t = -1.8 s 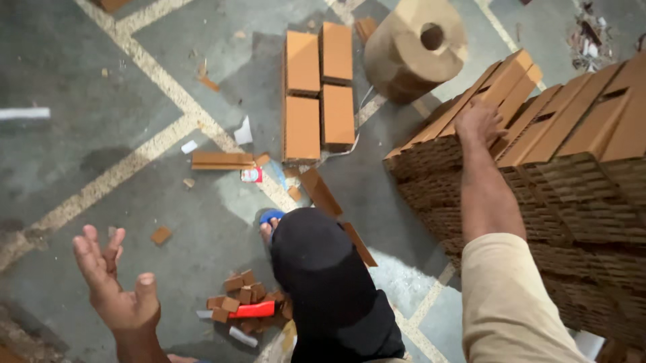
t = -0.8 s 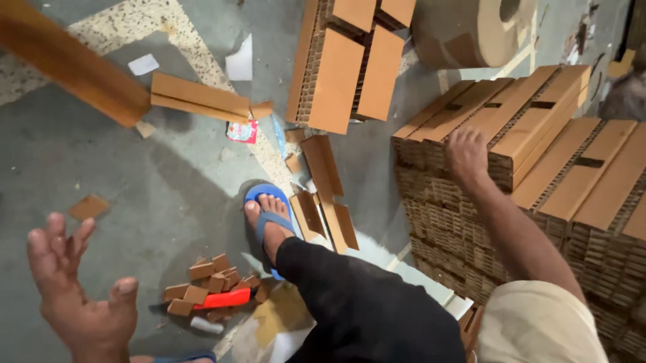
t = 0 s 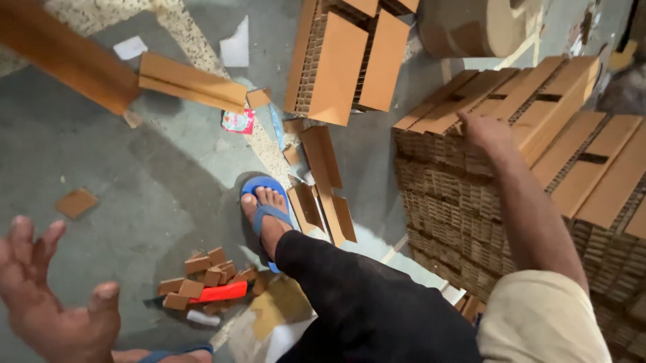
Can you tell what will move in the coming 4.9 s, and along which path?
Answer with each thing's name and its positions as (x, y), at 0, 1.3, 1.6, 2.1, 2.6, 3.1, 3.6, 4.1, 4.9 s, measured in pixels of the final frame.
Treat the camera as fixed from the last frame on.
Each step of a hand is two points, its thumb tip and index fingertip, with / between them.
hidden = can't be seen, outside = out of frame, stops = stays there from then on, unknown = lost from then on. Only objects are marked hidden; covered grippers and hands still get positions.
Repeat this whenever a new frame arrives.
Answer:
notched honeycomb cardboard block: (333, 42) (333, 42) (333, 42) (333, 42) (359, 67) (273, 76) (68, 307) (132, 249) (148, 253)
long folded cardboard channel strip: (63, 52) (63, 52) (63, 52) (63, 52) (63, 52) (63, 52) (63, 52) (63, 52) (62, 33)
left hand: (130, 282)/(16, 250) (135, 300)/(0, 271) (115, 299)/(4, 257) (173, 272)/(102, 212) (180, 296)/(112, 233) outside outside (114, 298)/(68, 254) (161, 277)/(106, 243)
right hand: (462, 139)/(459, 118) (433, 160)/(432, 157) (353, 145)/(360, 136) (310, 126)/(354, 107) (317, 121)/(362, 104) (322, 151)/(325, 104) (198, 248)/(132, 231) (201, 226)/(163, 203) (148, 103)/(167, 66)

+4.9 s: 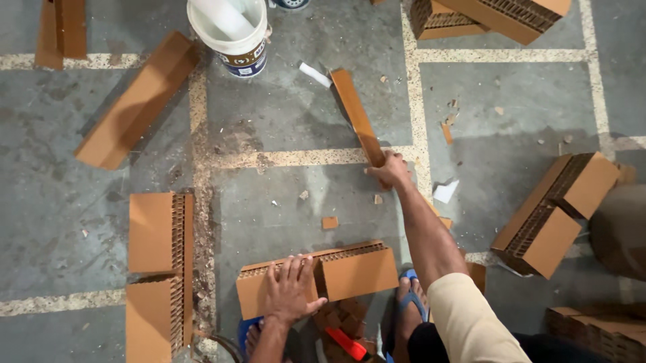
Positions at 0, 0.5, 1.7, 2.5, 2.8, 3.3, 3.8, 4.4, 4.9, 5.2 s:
notched honeycomb cardboard block: (319, 279) (318, 274) outside stops
long folded cardboard channel strip: (360, 124) (357, 130) (297, 269) (257, 256) (291, 240) (249, 343) (333, 350) (337, 337) (338, 335) (387, 336)
left hand: (323, 303)/(307, 258) (322, 296)/(308, 252) (353, 339)/(341, 309) (328, 320)/(322, 304) (344, 327)/(334, 303) outside outside/(342, 326) (363, 360)/(354, 341) (353, 354)/(349, 318) outside/(373, 317)
right hand: (365, 174)/(385, 154) (350, 167)/(362, 160) (344, 348)/(337, 309) (342, 345)/(337, 326) (343, 329)/(337, 313) (352, 344)/(342, 306) outside/(347, 301) (348, 334)/(346, 315) (344, 332)/(347, 319) (394, 336)/(390, 309)

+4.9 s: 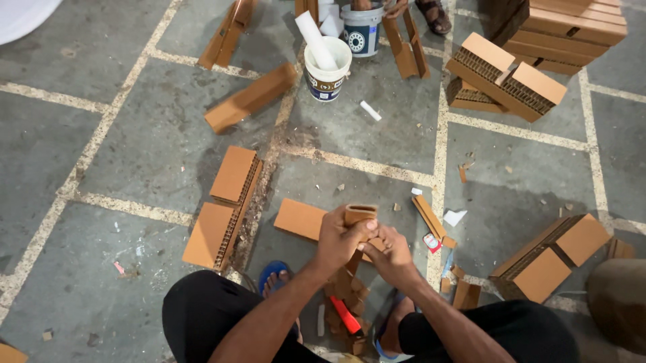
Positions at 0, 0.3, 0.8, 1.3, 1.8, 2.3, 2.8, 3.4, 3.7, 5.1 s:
notched honeycomb cardboard block: (316, 223) (316, 223) (316, 223) (316, 223) (316, 223) (334, 240) (338, 237) stops
long folded cardboard channel strip: (361, 224) (397, 220) (340, 168) (340, 148) (370, 170) (350, 211) (339, 228) stops
left hand: (372, 223)/(373, 209) (385, 260)/(388, 221) (365, 216)/(365, 199) (365, 219)/(356, 192) (366, 229)/(370, 200) (314, 245)/(319, 215) (326, 261)/(326, 217) (312, 258)/(324, 221) (311, 256)/(321, 221) (327, 247)/(322, 211)
right hand: (361, 245)/(366, 235) (402, 227)/(402, 209) (363, 263)/(358, 238) (364, 251)/(366, 229) (385, 235)/(371, 222) (375, 228)/(379, 212) (371, 240)/(364, 220) (359, 259)/(354, 223) (357, 259)/(350, 225) (349, 258)/(360, 219)

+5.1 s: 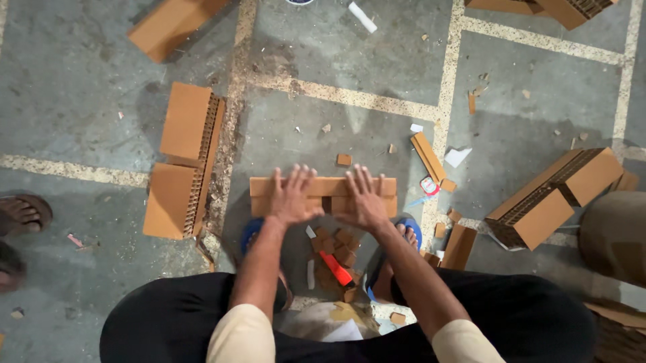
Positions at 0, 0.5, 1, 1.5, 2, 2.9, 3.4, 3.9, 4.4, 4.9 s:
notched honeycomb cardboard block: (325, 203) (326, 195) (326, 193) (326, 191) (331, 189) (325, 201) (325, 202) (321, 199) stops
left hand: (315, 206)/(308, 165) (307, 209)/(320, 172) (309, 206)/(323, 179) (311, 199)/(320, 171) (309, 206)/(326, 175) (332, 175)/(319, 173) (286, 166)/(282, 173) (249, 176)/(253, 182) (260, 169)/(251, 174) (272, 169)/(256, 154)
right hand: (341, 217)/(353, 173) (342, 207)/(345, 171) (332, 213)/(336, 185) (315, 164)/(321, 150) (379, 158)/(384, 150) (340, 213)/(332, 185) (338, 215)/(332, 186) (336, 213)/(330, 185) stops

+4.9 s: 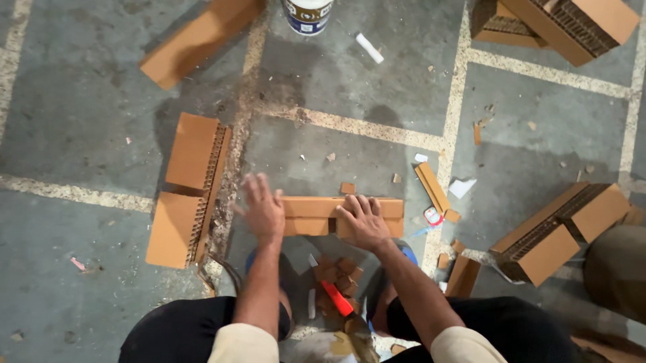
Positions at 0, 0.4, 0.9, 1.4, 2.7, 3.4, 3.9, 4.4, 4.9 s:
notched honeycomb cardboard block: (332, 223) (333, 221) (333, 221) (336, 216) (336, 222) (335, 225) (336, 218) (339, 220) (347, 234)
long folded cardboard channel strip: (331, 207) (332, 205) (331, 204) (337, 199) (337, 207) (334, 210) (332, 202) (341, 203) (347, 218)
left hand: (281, 193)/(265, 178) (322, 220)/(331, 195) (324, 224)/(328, 195) (319, 218)/(337, 197) (336, 198)/(324, 190) (261, 181)/(264, 199) (262, 190)/(254, 200) (265, 210)/(267, 202) (328, 217)/(324, 200)
right hand: (345, 236)/(340, 206) (346, 234)/(342, 203) (324, 187)/(334, 164) (384, 184)/(390, 177) (351, 234)/(342, 207) (355, 235)/(341, 210) (377, 199)/(393, 182) (418, 205)/(411, 199) (372, 217)/(382, 201)

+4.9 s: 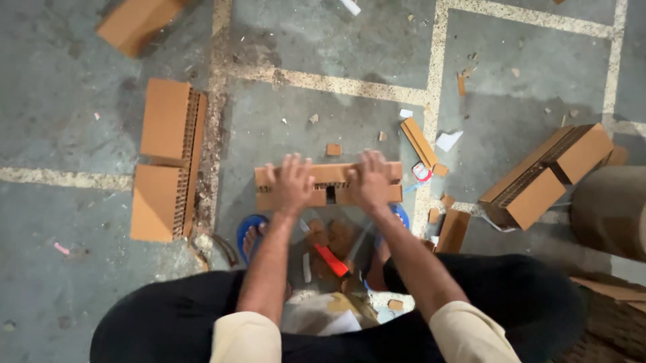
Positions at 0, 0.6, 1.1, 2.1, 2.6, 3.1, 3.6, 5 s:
notched honeycomb cardboard block: (330, 190) (330, 183) (329, 181) (331, 181) (329, 186) (332, 182) (332, 174) (331, 180)
long folded cardboard channel strip: (329, 173) (329, 168) (327, 164) (329, 165) (327, 169) (332, 165) (330, 158) (329, 165)
left hand: (309, 174)/(304, 158) (328, 165)/(319, 159) (327, 160)/(317, 160) (329, 158)/(319, 157) (325, 159)/(319, 162) (325, 158)/(319, 161) (329, 157)/(322, 156) (324, 163)/(310, 147)
right hand: (354, 170)/(362, 153) (333, 162)/(337, 157) (335, 166)/(340, 151) (335, 164)/(338, 151) (332, 160)/(332, 158) (370, 163)/(379, 150) (339, 165)/(348, 149) (346, 167)/(353, 148)

